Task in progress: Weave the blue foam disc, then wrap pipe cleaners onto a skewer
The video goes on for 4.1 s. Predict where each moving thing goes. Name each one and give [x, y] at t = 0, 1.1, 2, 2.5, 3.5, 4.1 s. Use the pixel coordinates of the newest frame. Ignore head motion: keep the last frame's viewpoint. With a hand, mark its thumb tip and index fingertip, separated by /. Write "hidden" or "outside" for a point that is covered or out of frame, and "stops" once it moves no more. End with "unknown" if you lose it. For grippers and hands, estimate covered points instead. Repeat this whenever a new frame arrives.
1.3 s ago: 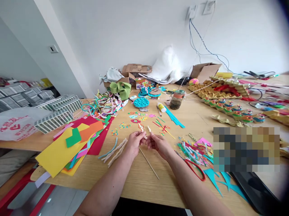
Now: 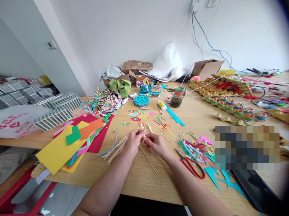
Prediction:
cream twisted pipe cleaner: [144, 133] [144, 134] [143, 135] [143, 136] [148, 145] [148, 146]
left hand: [147, 130]/[145, 135] [145, 128]/[144, 133] [146, 129]/[144, 134] [144, 128]/[146, 129] [156, 138]/[155, 141] [156, 139]/[156, 143]
right hand: [143, 137]/[144, 142] [146, 135]/[144, 141] [145, 137]/[144, 143] [146, 135]/[147, 142] [150, 132]/[154, 138] [151, 132]/[155, 139]

